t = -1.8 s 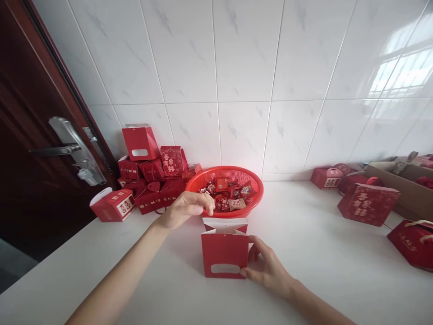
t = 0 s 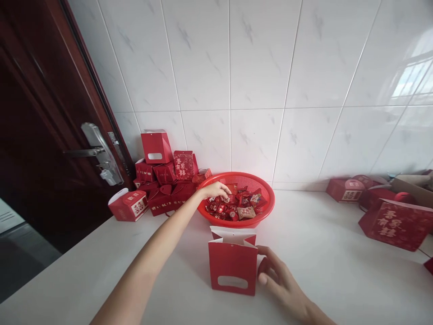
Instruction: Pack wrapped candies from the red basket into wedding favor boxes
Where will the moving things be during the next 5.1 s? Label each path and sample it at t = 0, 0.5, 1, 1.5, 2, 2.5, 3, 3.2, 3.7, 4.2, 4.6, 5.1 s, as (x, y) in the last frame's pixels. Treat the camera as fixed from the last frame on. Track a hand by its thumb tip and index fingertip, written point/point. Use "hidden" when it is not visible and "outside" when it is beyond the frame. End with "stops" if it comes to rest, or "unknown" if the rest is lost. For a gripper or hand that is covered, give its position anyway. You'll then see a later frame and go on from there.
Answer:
handful of wrapped candies: hidden (244, 187) (256, 190) (255, 190) (250, 190) (256, 191) stops
left hand: (228, 200)/(231, 196) (244, 188)/(244, 187) (245, 219)/(236, 214) (246, 196)/(235, 197) (249, 202)/(238, 206) (233, 221)/(233, 217) (238, 201)/(231, 207) (238, 199)/(232, 205) (226, 226)/(233, 226) (217, 226)/(224, 215) (226, 208)/(231, 203) (228, 194)/(235, 187)
right hand: (262, 272)/(253, 255) (242, 188)/(246, 188) (255, 182)/(257, 186) (253, 179)/(257, 188) (251, 181)/(255, 187) (255, 179)/(259, 186) (255, 180)/(258, 186) (256, 181)/(257, 186) (256, 185)/(257, 186) unknown

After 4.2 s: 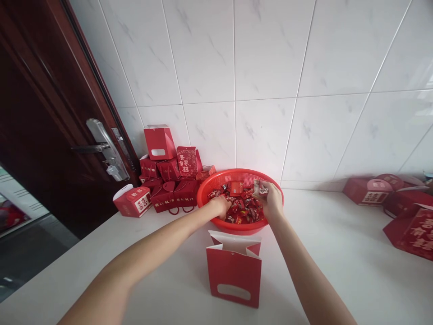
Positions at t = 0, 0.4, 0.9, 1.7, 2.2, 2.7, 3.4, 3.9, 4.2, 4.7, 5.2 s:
handful of wrapped candies: (260, 189) (259, 189) (260, 188) (261, 189) (260, 188) (254, 190) (259, 187) (256, 192) (258, 188) (256, 188) (271, 187)
left hand: (220, 224)/(228, 213) (230, 206)/(236, 200) (233, 192)/(240, 184) (234, 208)/(239, 206) (236, 183)/(236, 185) (244, 183)/(243, 189) (248, 189)/(243, 192) (244, 186)/(243, 180) (239, 188)/(244, 178) (253, 191)/(254, 194) (245, 205)/(254, 202)

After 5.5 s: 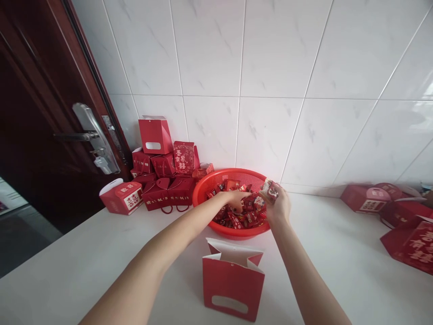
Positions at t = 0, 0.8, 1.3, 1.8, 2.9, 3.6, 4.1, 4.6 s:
handful of wrapped candies: (269, 190) (257, 190) (259, 189) (258, 187) (261, 190) stops
left hand: (238, 212)/(252, 197) (252, 182)/(251, 175) (259, 188)/(258, 181) (252, 173)/(254, 181) (240, 200)/(239, 201) (246, 206)/(250, 207) (243, 227)/(253, 218) (243, 211)/(246, 210)
right hand: (272, 182)/(276, 186) (257, 181)/(262, 185) (261, 180)/(265, 185) (261, 179)/(262, 184) (263, 181)/(267, 185) stops

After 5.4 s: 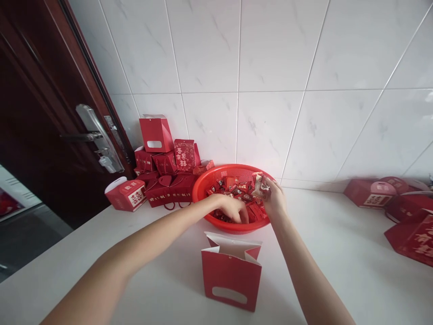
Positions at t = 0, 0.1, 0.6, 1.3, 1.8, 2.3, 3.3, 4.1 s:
left hand: (237, 222)/(245, 229) (234, 223)/(245, 233) (228, 211)/(240, 205) (229, 191)/(234, 193) (227, 188)/(233, 191) (222, 183)/(231, 184) (216, 217)/(220, 202) (219, 206)/(218, 205)

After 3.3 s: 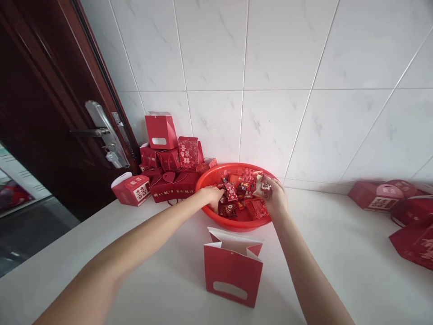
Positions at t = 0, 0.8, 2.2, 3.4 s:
handful of wrapped candies: (262, 186) (262, 187) (255, 186) (259, 203)
left hand: (218, 215)/(223, 200) (221, 203)/(220, 203) (243, 185)/(241, 180) (235, 205)/(233, 198)
right hand: (264, 177)/(268, 181) (263, 177)/(266, 181) (256, 175)/(257, 177) (257, 192)/(263, 188)

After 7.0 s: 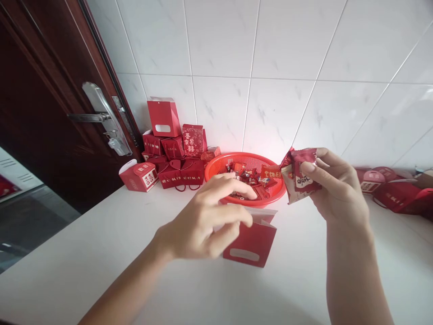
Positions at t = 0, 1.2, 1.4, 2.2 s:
handful of wrapped candies: (299, 173) (263, 213) (263, 205) (261, 199)
left hand: (236, 215)/(247, 230) (250, 229)/(261, 213) (249, 227)/(261, 212) unknown
right hand: (299, 162)/(304, 162) (261, 219)/(261, 221) (260, 208)/(259, 208) (258, 199)/(261, 193)

